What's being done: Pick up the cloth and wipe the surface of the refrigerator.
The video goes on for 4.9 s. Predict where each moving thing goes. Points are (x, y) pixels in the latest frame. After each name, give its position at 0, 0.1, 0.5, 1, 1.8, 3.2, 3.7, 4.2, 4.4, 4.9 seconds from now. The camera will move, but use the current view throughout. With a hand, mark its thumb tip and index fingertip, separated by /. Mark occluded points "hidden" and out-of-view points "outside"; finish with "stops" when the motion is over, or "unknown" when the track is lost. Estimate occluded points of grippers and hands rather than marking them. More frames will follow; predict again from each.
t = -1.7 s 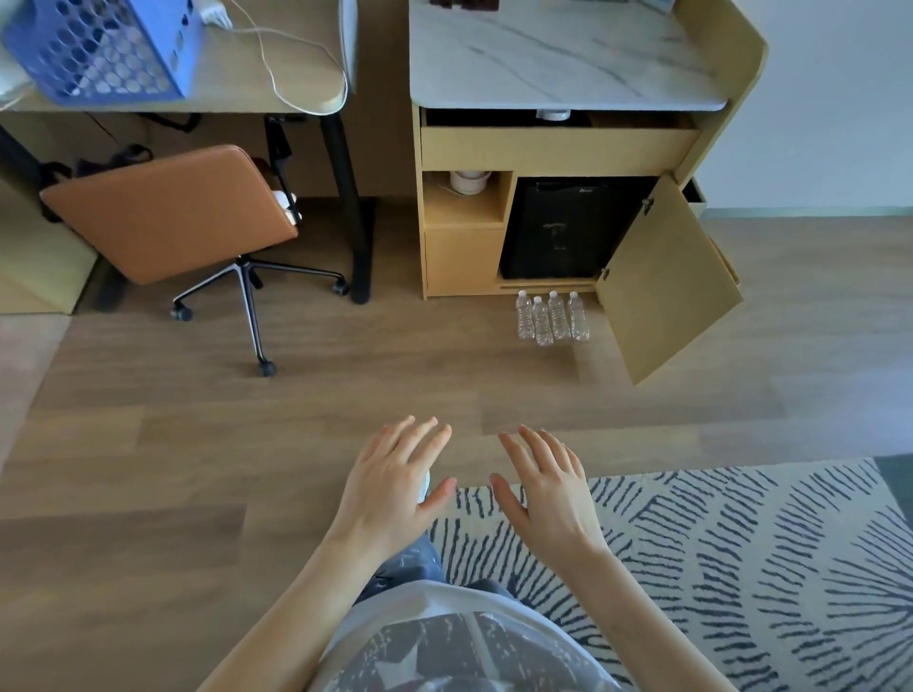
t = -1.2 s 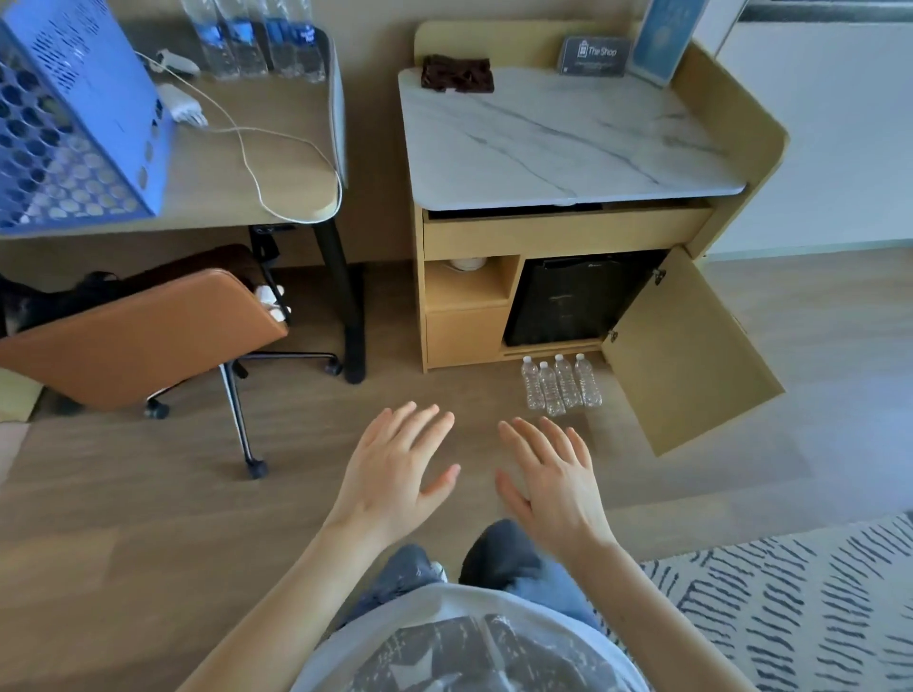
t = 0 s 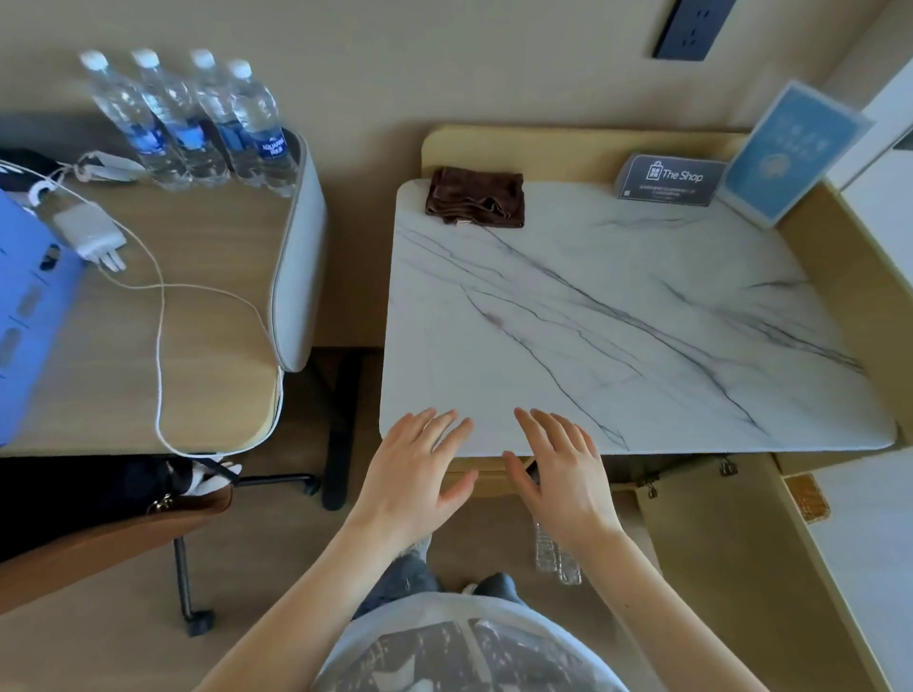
dark brown cloth: (475, 197) (475, 197) (475, 197) (475, 197) (478, 198) (507, 322) (501, 332) (500, 345) (502, 345) (498, 373)
left hand: (479, 462)/(466, 430) (468, 440)/(459, 414) (441, 331)/(441, 308) (475, 319)/(467, 299) (484, 189)/(473, 177) (490, 312)/(486, 291) (480, 328)/(474, 306) (468, 343)/(455, 330) (466, 346)/(455, 332) (423, 378)/(425, 356)
right hand: (511, 450)/(524, 417) (497, 431)/(512, 400) (472, 342)/(493, 319) (493, 324)/(503, 301) (514, 183)/(516, 176) (522, 325)/(529, 303) (528, 315)/(524, 288) (523, 345)/(512, 304) (516, 344)/(513, 303) (490, 370)/(507, 334)

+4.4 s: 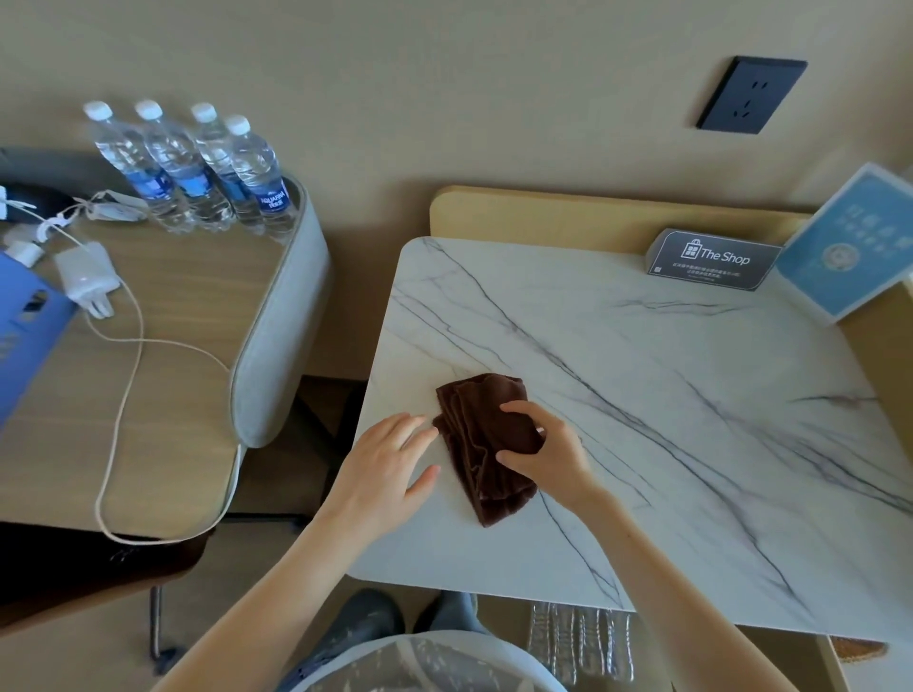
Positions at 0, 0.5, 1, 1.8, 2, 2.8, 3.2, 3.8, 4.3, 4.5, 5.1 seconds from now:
dark brown cloth: (489, 444) (442, 516) outside outside hidden outside outside outside (610, 650) (607, 638) (681, 614)
left hand: (435, 463)/(430, 436) (367, 513)/(382, 474) outside/(331, 629) outside outside outside outside outside (573, 650)/(573, 620) (564, 630)/(567, 602) (655, 593)/(667, 566)
right hand: (498, 457)/(499, 409) (446, 517)/(469, 479) outside outside unknown

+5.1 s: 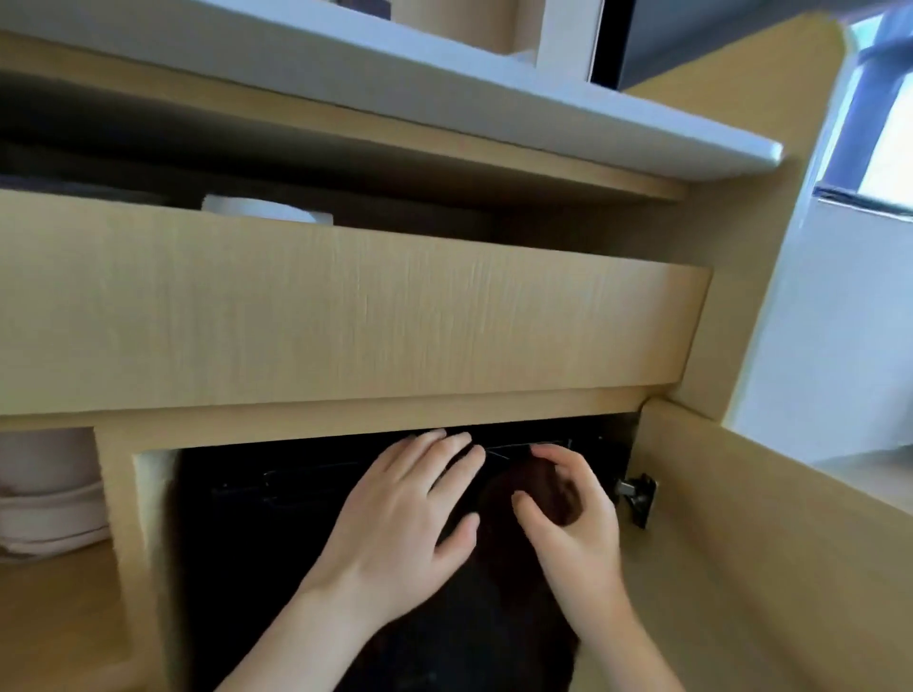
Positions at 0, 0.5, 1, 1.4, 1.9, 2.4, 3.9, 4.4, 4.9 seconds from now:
dark brown cloth: (528, 521) (534, 527) (515, 545) (542, 533) (529, 532) (532, 546) (495, 530) (510, 526) (492, 520)
left hand: (471, 516)/(472, 455) (453, 514)/(457, 451) (423, 519)/(438, 460) (409, 524)/(432, 462) (421, 530)/(438, 467) (411, 533)/(435, 466) (363, 545)/(391, 468) (362, 544)/(392, 466) (338, 553)/(356, 483)
right hand: (515, 500)/(525, 453) (531, 501)/(562, 475) (476, 511)/(519, 487) (536, 495)/(563, 477) (514, 494)/(543, 474) (532, 501)/(559, 488) (479, 493)/(507, 469) (504, 485)/(530, 466) (480, 484)/(509, 459)

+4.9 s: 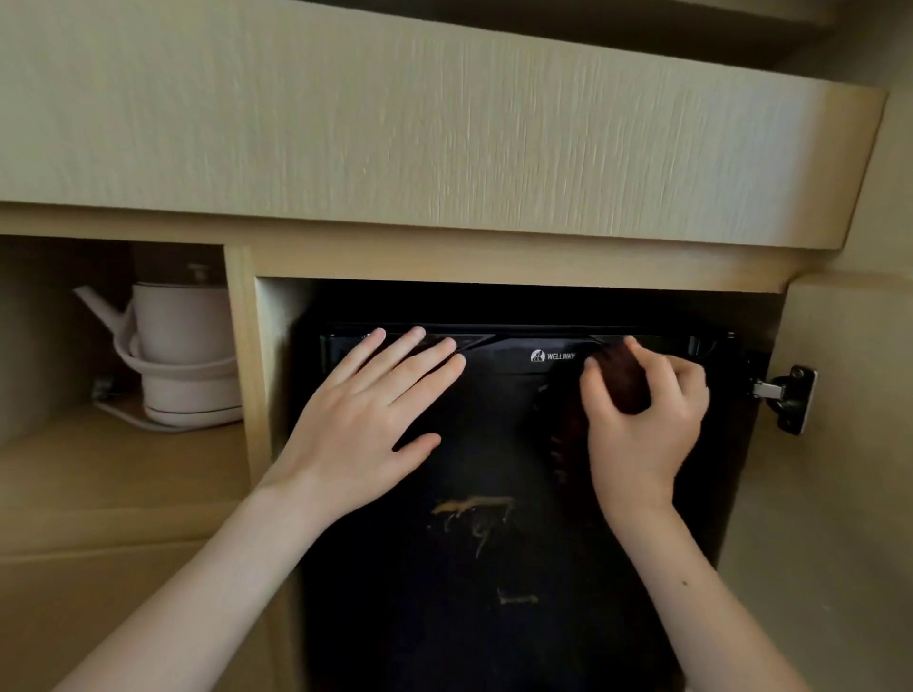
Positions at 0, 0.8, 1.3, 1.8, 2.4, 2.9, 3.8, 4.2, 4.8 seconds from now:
dark brown cloth: (602, 407) (551, 423) (569, 456) (552, 476) (525, 439) (533, 423) (416, 433) (491, 431) (496, 432)
left hand: (436, 428)/(455, 351) (379, 434)/(398, 361) (379, 432)/(398, 365) (376, 435)/(398, 373) (368, 465)/(387, 403) (369, 465)/(386, 404) (331, 468)/(343, 400) (332, 466)/(346, 397) (342, 470)/(360, 401)
right hand: (588, 365)/(620, 342) (510, 390)/(541, 370) (538, 423)/(563, 398) (525, 443)/(546, 420) (501, 400)/(523, 381) (505, 392)/(528, 374) (379, 400)/(396, 375) (466, 399)/(485, 378) (470, 403)/(484, 383)

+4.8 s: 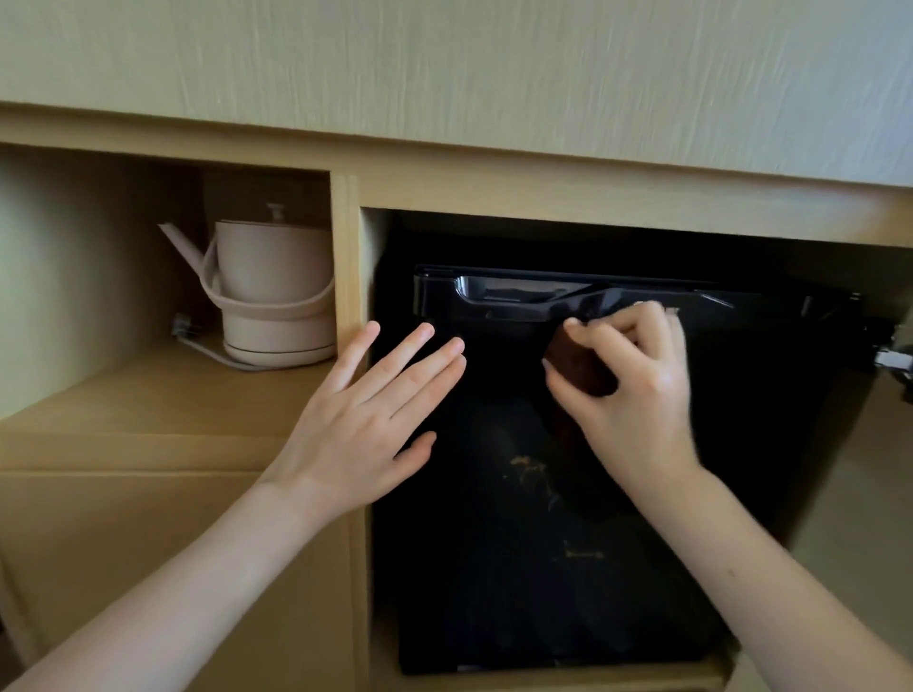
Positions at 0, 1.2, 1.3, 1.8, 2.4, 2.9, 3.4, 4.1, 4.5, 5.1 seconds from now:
dark brown cloth: (588, 385) (598, 497) (590, 532) (578, 492) (554, 499) (580, 452) (587, 442) (551, 469) (572, 418) (526, 413)
left hand: (425, 415)/(448, 346) (472, 472)/(504, 401) (471, 472)/(503, 401) (451, 450)/(482, 387) (449, 451)/(483, 388) (449, 451)/(476, 383) (439, 445)/(460, 371) (439, 446)/(465, 386) (418, 381)/(449, 319) (398, 380)/(422, 304)
right hand: (560, 355)/(577, 335) (581, 464)/(598, 444) (560, 503)/(573, 482) (554, 463)/(570, 441) (532, 467)/(548, 448) (567, 402)/(590, 386) (575, 379)/(597, 376) (533, 425)/(551, 411) (557, 360)/(580, 350) (513, 356)/(533, 348)

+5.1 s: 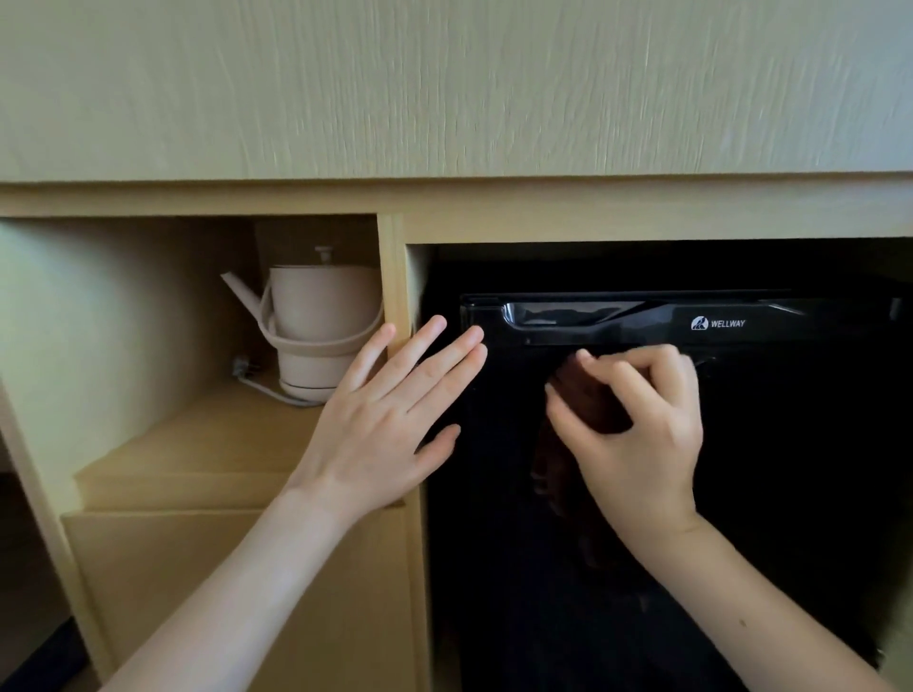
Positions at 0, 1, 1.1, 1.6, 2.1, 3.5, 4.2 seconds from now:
dark brown cloth: (585, 439) (526, 464) (529, 452) (520, 443) (495, 439) (603, 457) (625, 461)
left hand: (450, 410)/(470, 333) (463, 409)/(473, 335) (464, 409)/(473, 336) (446, 407)/(464, 334) (423, 403)/(421, 330) (475, 413)/(483, 348) (484, 412)/(494, 344)
right hand: (566, 380)/(588, 371) (511, 404)/(531, 389) (514, 391)/(534, 377) (505, 383)/(523, 369) (477, 381)/(496, 365) (588, 390)/(609, 386) (612, 393)/(631, 392)

